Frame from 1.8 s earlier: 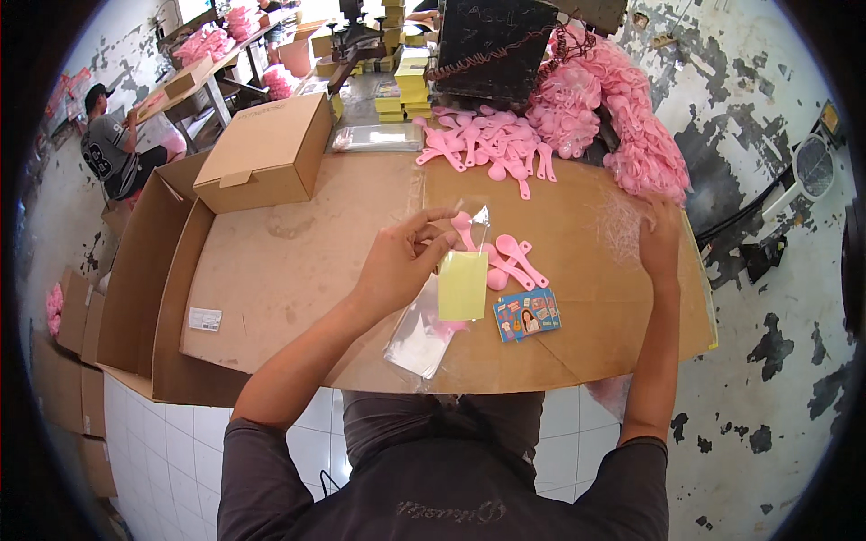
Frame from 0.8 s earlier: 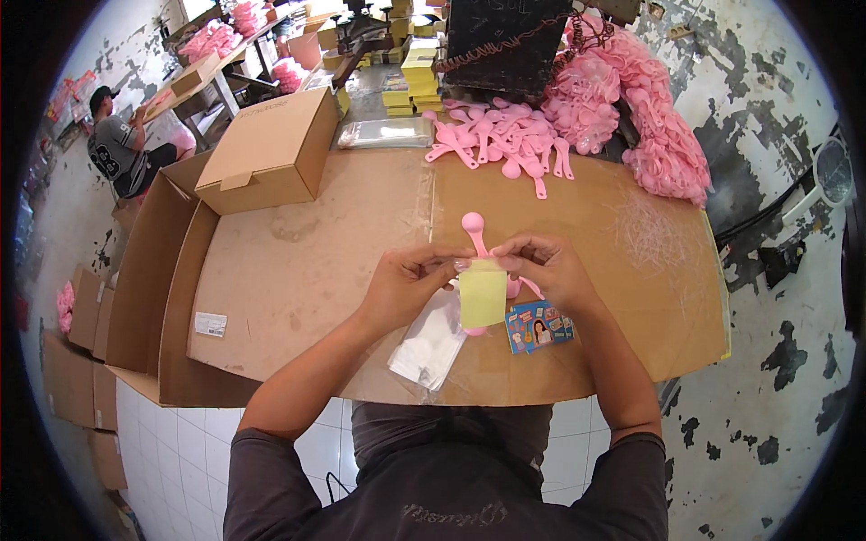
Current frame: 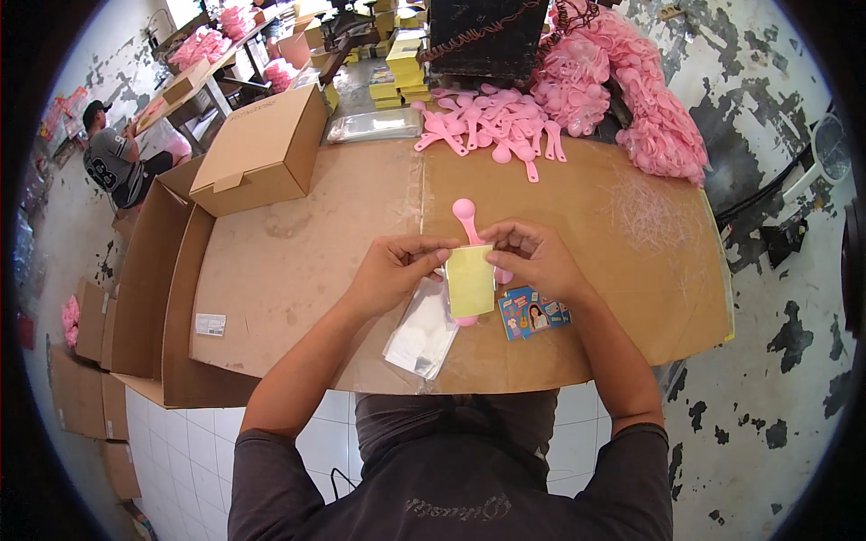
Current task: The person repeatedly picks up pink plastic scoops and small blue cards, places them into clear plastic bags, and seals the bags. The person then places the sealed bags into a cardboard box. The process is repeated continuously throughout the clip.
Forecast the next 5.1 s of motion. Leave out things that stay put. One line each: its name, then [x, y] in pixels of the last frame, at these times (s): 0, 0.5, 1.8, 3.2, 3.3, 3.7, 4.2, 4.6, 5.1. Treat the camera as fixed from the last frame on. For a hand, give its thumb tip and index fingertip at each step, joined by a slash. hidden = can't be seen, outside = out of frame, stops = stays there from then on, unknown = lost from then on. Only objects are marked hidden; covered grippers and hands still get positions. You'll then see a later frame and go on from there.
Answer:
clear bag packed with card and scoop: [470, 283] [441, 288] hidden hidden hidden hidden hidden hidden hidden
clear plastic bag: hidden hidden [426, 297] [440, 305] [437, 301] [433, 305] [447, 313] [447, 324] [477, 280]
blue card with yellow back: [534, 312] [534, 312] [474, 289] [443, 302] [440, 294] [437, 299] [443, 313] [444, 327] [478, 291]
pink plastic scoop: [516, 240] [516, 240] [516, 240] [516, 240] [516, 239] [509, 235] [493, 280] [457, 320] [474, 278]
left hand: [443, 254]/[454, 246] [411, 278]/[414, 262] [407, 243]/[410, 235] [454, 284]/[456, 246] [451, 278]/[451, 241] [450, 276]/[449, 242] [463, 295]/[469, 264] [461, 302]/[480, 273] [461, 304]/[475, 245]
right hand: [489, 258]/[480, 240] [497, 272]/[486, 249] [487, 286]/[482, 278] [481, 280]/[474, 267] [511, 252]/[511, 243] [523, 249]/[525, 242] [507, 276]/[492, 261] [502, 279]/[465, 249] [494, 252]/[490, 239]

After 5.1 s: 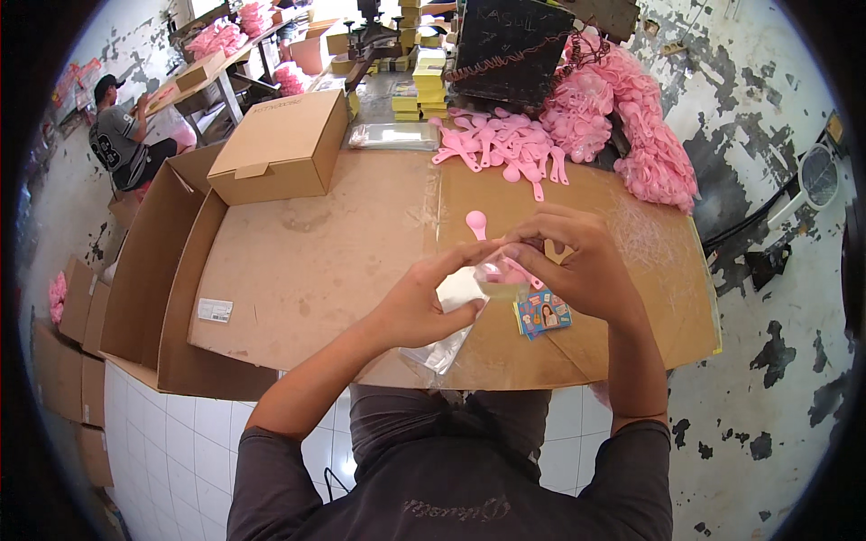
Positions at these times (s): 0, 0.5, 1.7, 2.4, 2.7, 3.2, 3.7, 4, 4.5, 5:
clear plastic bag: [498, 277] [487, 310] [464, 288] [490, 288] [491, 293] [493, 296] [485, 302] [482, 299] [417, 306] [160, 307]
blue card with yellow back: [501, 285] [487, 317] [463, 291] [488, 291] [490, 296] [491, 298] [483, 303] [481, 299] [417, 301] hidden
pink plastic scoop: [498, 273] hidden hidden hidden hidden [482, 334] [473, 339] [471, 338] [413, 346] hidden
left hand: [479, 301]/[495, 248] [488, 279]/[494, 243] [456, 250]/[464, 246] [474, 249]/[480, 237] [475, 254]/[476, 234] [468, 267]/[473, 256] [458, 275]/[467, 263] [455, 277]/[464, 263] [383, 289]/[389, 277] [361, 260]/[362, 243]
right hand: [518, 251]/[515, 239] [519, 241]/[523, 221] [660, 231]/[661, 211] [498, 276]/[491, 247] [500, 271]/[492, 257] [515, 259]/[506, 252] [508, 271]/[500, 265] [501, 280]/[493, 251] [516, 299]/[509, 269] [552, 302]/[552, 280]

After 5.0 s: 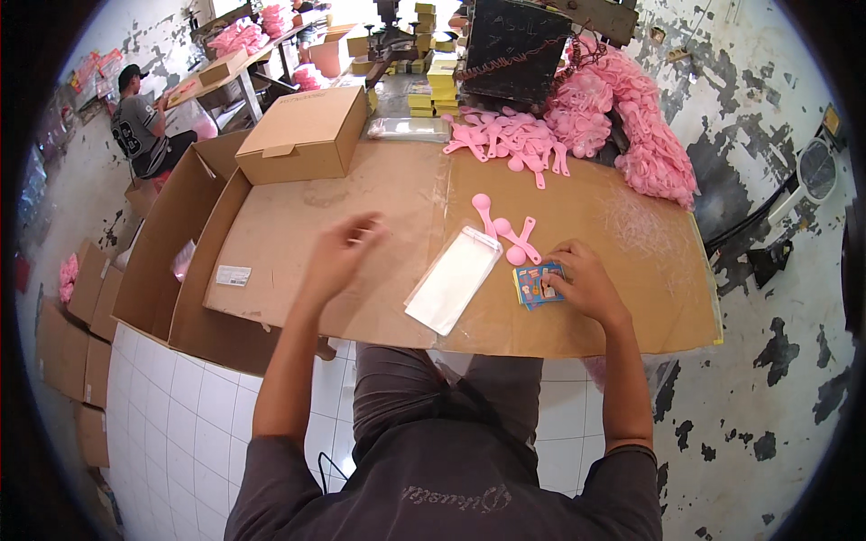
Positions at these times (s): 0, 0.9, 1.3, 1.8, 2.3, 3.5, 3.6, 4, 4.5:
clear plastic bag: [453, 280] [456, 279] [452, 283] [449, 283] [463, 262] [462, 279] [466, 279] [468, 274] [497, 231]
blue card with yellow back: [540, 283] [517, 215] [513, 229] [498, 250] [468, 259] [458, 288] [470, 286] [468, 285] [501, 252]
pink plastic scoop: [517, 239] [517, 239] [516, 237] [515, 235] [514, 232] [492, 263] [472, 280] [468, 281] [502, 229]
left hand: [375, 229]/[376, 217] [466, 232]/[469, 230] [474, 252]/[479, 239] [480, 257]/[485, 230] [471, 243]/[472, 224] [480, 261]/[489, 250] [484, 261]/[492, 248] [483, 262]/[498, 252] [480, 250]/[492, 222]
right hand: [551, 279]/[551, 258] [521, 212]/[517, 201] [517, 226]/[514, 212] [501, 245]/[498, 225] [516, 243]/[514, 226] [509, 248]/[499, 234] [499, 256]/[480, 231] [498, 265]/[490, 255] [509, 218]/[511, 204]

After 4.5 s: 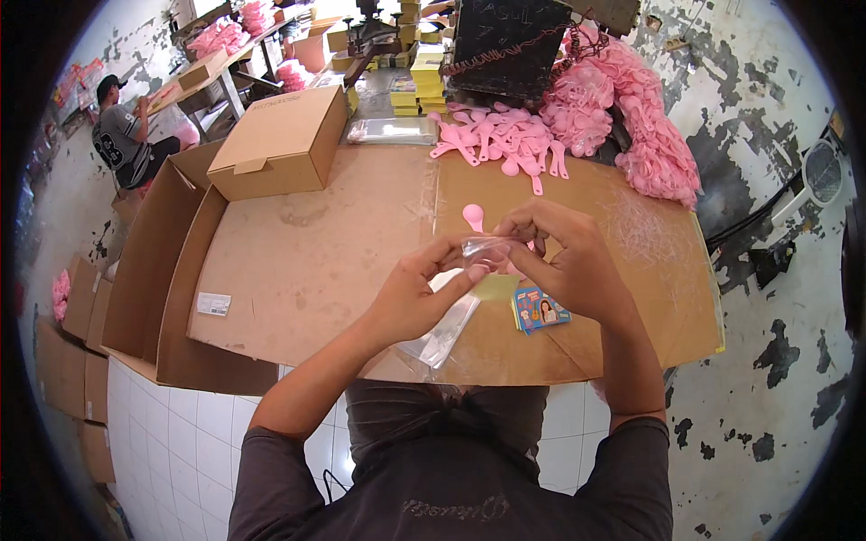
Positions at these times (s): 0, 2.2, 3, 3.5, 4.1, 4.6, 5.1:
clear plastic bag: [492, 268] [464, 276] [454, 272] [460, 274] [481, 279] stops
blue card with yellow back: [497, 285] [463, 279] [454, 273] [460, 274] [481, 279] [482, 281] [478, 275]
pink plastic scoop: [498, 258] [453, 311] [451, 310] [454, 306] [479, 313] stops
left hand: [473, 279]/[486, 245] [456, 245]/[455, 213] [450, 228]/[448, 204] [454, 232]/[451, 212] [464, 248]/[471, 240] [459, 251]/[472, 248] [458, 251]/[467, 243]
right hand: [506, 248]/[508, 231] [664, 232]/[660, 210] [681, 221]/[678, 205] [541, 248]/[536, 226] [498, 249]/[489, 240] [508, 248]/[496, 249] [497, 268]/[485, 244]

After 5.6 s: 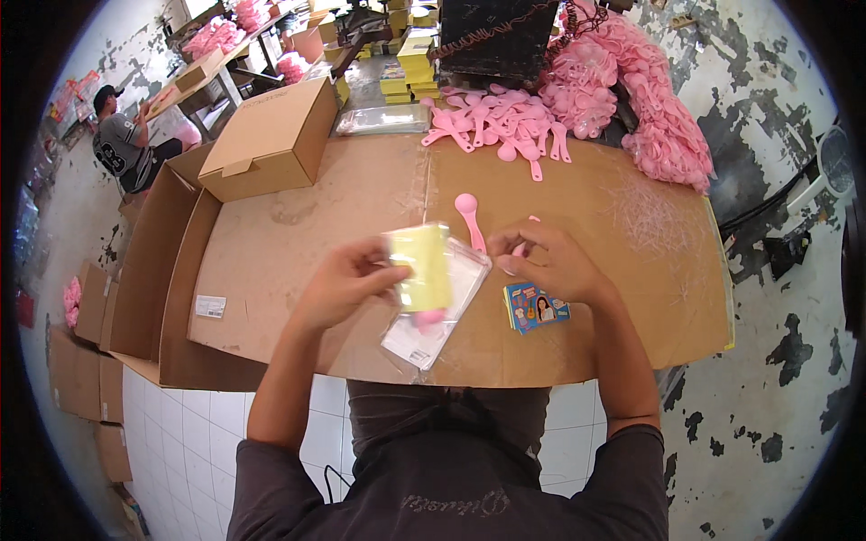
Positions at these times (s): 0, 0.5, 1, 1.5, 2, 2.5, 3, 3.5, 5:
clear plastic bag: [436, 312] [436, 312] [431, 303] [432, 297] [430, 303] [435, 295] [433, 291] [434, 295] [433, 298]
blue card with yellow back: [539, 306] [535, 298] [493, 283] [498, 239] [474, 262] [453, 275] [441, 286] [439, 293] [448, 304]
pink plastic scoop: [521, 253] [521, 253] [521, 253] [521, 253] [521, 253] [521, 253] [510, 232] [499, 230] [414, 325]
left hand: [396, 269]/[400, 255] [402, 255]/[397, 237] [432, 260]/[427, 260] [438, 257]/[444, 235] [455, 271]/[459, 238] [456, 273]/[457, 237] [451, 263]/[453, 231] [459, 277]/[464, 237] [455, 287]/[475, 240]
right hand: [505, 265]/[495, 240] [541, 302]/[538, 278] [502, 286]/[497, 274] [506, 240]/[506, 213] [488, 250]/[483, 227] [482, 271]/[472, 254] [542, 233]/[534, 224] [537, 225]/[523, 225] [490, 275]/[483, 265]

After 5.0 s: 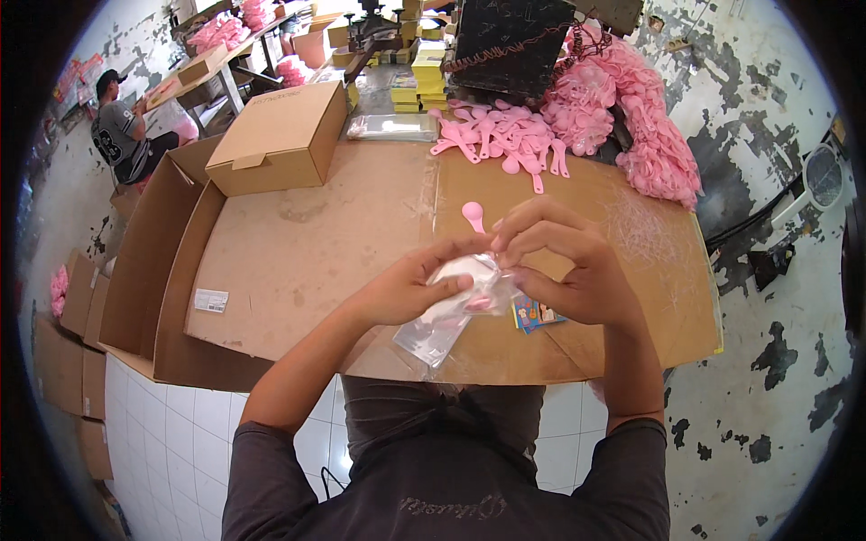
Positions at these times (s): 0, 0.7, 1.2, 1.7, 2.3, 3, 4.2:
clear plastic bag: [470, 287] [490, 303] [483, 275] [463, 283] [491, 276] [480, 279] [477, 274]
blue card with yellow back: [474, 296] [493, 310] [477, 299] [463, 289] [491, 280] [480, 282] [477, 275]
pink plastic scoop: [480, 296] hidden hidden [458, 311] hidden hidden hidden
left hand: [470, 286]/[488, 243] [491, 270]/[498, 236] [486, 289]/[495, 246] [462, 256]/[464, 225] [487, 240]/[488, 226] [468, 249]/[476, 243] [454, 249]/[462, 238]
right hand: [511, 272]/[507, 262] [534, 232]/[536, 213] [523, 237]/[524, 220] [666, 240]/[662, 223] [508, 251]/[499, 229] [502, 251]/[495, 243] [496, 275]/[489, 233]

